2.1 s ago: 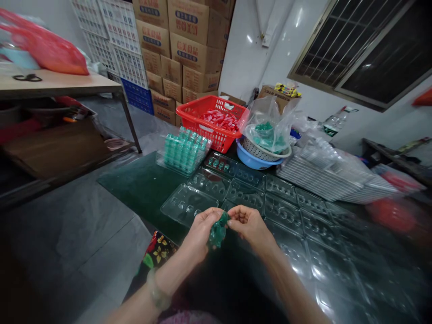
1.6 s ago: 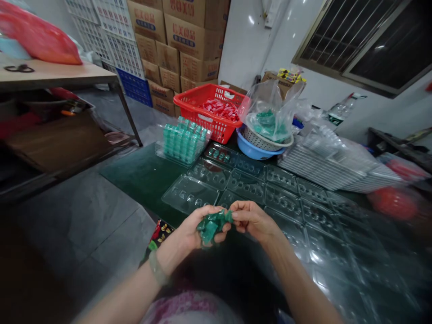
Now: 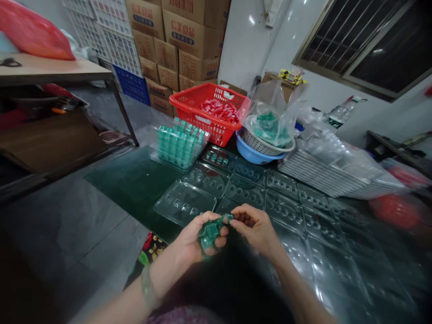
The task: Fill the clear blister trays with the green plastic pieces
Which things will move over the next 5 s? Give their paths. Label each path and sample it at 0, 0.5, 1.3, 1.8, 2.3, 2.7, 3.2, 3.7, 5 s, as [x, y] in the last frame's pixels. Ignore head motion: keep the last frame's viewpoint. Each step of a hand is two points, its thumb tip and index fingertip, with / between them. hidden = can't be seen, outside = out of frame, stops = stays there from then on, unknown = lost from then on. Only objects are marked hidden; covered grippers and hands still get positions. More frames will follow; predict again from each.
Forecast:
bunch of green plastic pieces: [210, 234] [191, 224] [184, 232] [181, 227] [183, 204] [183, 207] [183, 207] [193, 182] [207, 167]
green plastic piece: [227, 219] [232, 163] [234, 154] [224, 159] [223, 162] [224, 162] [226, 160] [223, 161] [221, 158]
left hand: [219, 215]/[225, 222] [199, 203]/[208, 207] [191, 209]/[202, 213] [188, 204]/[196, 209] [191, 185]/[195, 191] [190, 187]/[194, 193] [189, 187]/[193, 194] [201, 166]/[203, 173] [213, 158]/[213, 161]
right hand: [234, 220]/[232, 215] [233, 163]/[233, 160] [234, 159]/[230, 153] [226, 160]/[224, 159] [223, 164]/[222, 162] [224, 162]/[224, 163] [223, 158]/[226, 161] [225, 163]/[223, 160] [226, 161]/[221, 159]

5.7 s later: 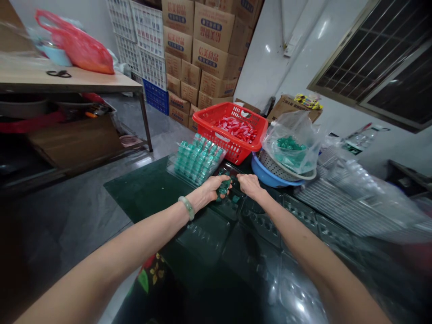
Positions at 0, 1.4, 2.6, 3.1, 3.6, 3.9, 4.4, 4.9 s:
bunch of green plastic pieces: [223, 187] [221, 187] [206, 210] [202, 211] [179, 226] [169, 232] [151, 240] [152, 241]
green plastic piece: [238, 178] [240, 175] [239, 179] [241, 178] [246, 183] stops
green plastic piece: [236, 200] [236, 200] [236, 200] [236, 200] [235, 199] [232, 195] [208, 190] [206, 191]
left hand: [230, 178]/[230, 181] [229, 177]/[230, 181] [218, 193]/[222, 196] [211, 196]/[216, 198] [188, 207]/[194, 209] [177, 213]/[185, 213] [161, 218]/[169, 217] [161, 219]/[171, 218]
right hand: [242, 181]/[239, 180] [242, 180]/[237, 177] [240, 180]/[239, 179] [242, 178]/[242, 175] [241, 201]/[233, 201] [230, 197]/[227, 191] [210, 189]/[208, 185] [208, 192]/[206, 186]

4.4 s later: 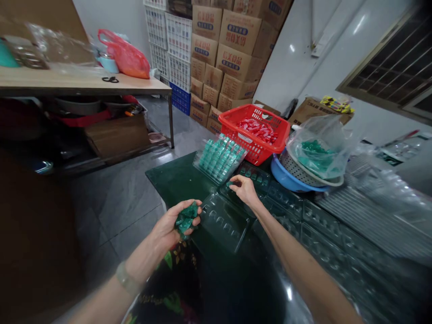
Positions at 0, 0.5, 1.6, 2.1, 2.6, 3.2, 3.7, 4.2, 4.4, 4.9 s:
bunch of green plastic pieces: [186, 219] [188, 220] [191, 219] [193, 219] [208, 219] [209, 233] [209, 237] [211, 240] [214, 244] [203, 241]
green plastic piece: [230, 184] [228, 185] [230, 185] [229, 186] [230, 189] [223, 211] [224, 218] [228, 224] [228, 226] [241, 191]
left hand: [194, 202]/[200, 203] [195, 203]/[202, 204] [198, 202]/[205, 204] [200, 203]/[207, 204] [217, 198]/[220, 204] [223, 211]/[223, 216] [221, 222]/[224, 225] [225, 226]/[227, 229] [230, 231]/[231, 235] [219, 223]/[219, 232]
right hand: [232, 184]/[230, 181] [230, 187]/[228, 181] [232, 186]/[227, 183] [231, 188]/[227, 184] [235, 189]/[229, 186] [222, 217]/[219, 206] [228, 213]/[225, 215] [232, 228]/[228, 219] [232, 227]/[228, 219] [242, 191]/[240, 189]

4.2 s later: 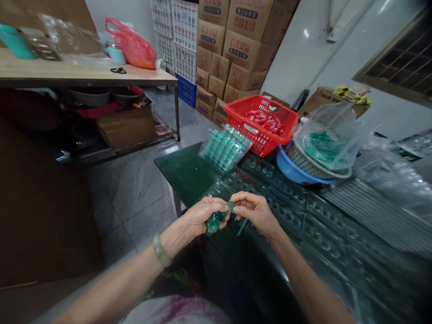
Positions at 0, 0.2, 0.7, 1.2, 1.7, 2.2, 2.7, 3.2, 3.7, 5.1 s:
bunch of green plastic pieces: [215, 221] [217, 223] [208, 220] [197, 216] [203, 211] [215, 212] [219, 219] [220, 220] [217, 225] [208, 219]
green plastic piece: [231, 206] [231, 207] [244, 178] [232, 176] stops
green plastic piece: hidden hidden hidden hidden hidden [222, 198] [229, 205] [231, 203] [232, 212] [242, 180]
left hand: [228, 208]/[230, 212] [232, 213]/[234, 216] [222, 205]/[222, 214] [210, 198]/[212, 208] [209, 190]/[219, 201] [220, 192]/[226, 197] [228, 201]/[230, 204] [229, 199]/[231, 205] [228, 208]/[229, 211] [213, 196]/[222, 204]
right hand: [234, 210]/[231, 202] [235, 210]/[231, 202] [245, 179]/[243, 177] [233, 176]/[230, 174] [232, 177]/[230, 178] [224, 198]/[222, 191] [231, 204]/[231, 208] [233, 206]/[232, 201] [233, 214]/[230, 210] [242, 181]/[242, 174]

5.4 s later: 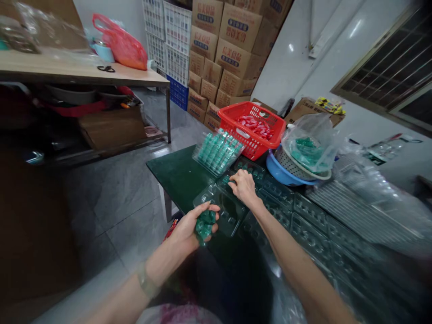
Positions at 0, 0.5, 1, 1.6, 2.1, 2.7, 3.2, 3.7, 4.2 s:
bunch of green plastic pieces: [205, 225] [204, 225] [197, 221] [197, 225] [195, 222] [199, 223] [192, 220] [194, 223] [209, 231]
left hand: [210, 202]/[218, 209] [210, 203]/[217, 209] [200, 198]/[211, 205] [201, 204]/[212, 208] [199, 202]/[208, 205] [203, 204]/[211, 207] [196, 200]/[205, 203] [193, 196]/[209, 207] [212, 201]/[223, 217]
right hand: [231, 181]/[232, 181] [228, 182]/[227, 184] [241, 176]/[239, 174] [228, 182]/[228, 186] [234, 182]/[231, 184] [234, 184]/[234, 187] [237, 184]/[235, 187] [207, 182]/[199, 179] [221, 211]/[217, 207]

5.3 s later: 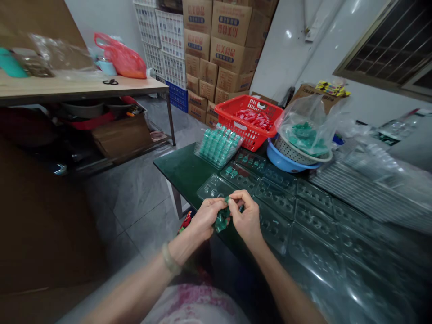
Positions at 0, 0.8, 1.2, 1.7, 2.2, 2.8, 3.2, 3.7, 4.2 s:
bunch of green plastic pieces: [222, 219] [222, 220] [226, 221] [215, 214] [218, 211] [220, 209] [220, 215] [221, 220] [223, 222]
green plastic piece: [227, 201] [232, 202] [235, 203] [239, 175] stops
left hand: [230, 205]/[232, 208] [234, 206]/[237, 213] [237, 206]/[240, 213] [224, 195]/[230, 205] [220, 190]/[233, 198] [224, 194]/[232, 196] [231, 198]/[233, 201] [233, 206]/[234, 209] [232, 208]/[235, 212]
right hand: [232, 202]/[231, 200] [238, 207]/[236, 202] [239, 205]/[237, 202] [240, 175]/[241, 175] [236, 176]/[240, 176] [232, 206]/[229, 201] [238, 199]/[234, 197] [234, 209]/[234, 205] [240, 204]/[236, 203]

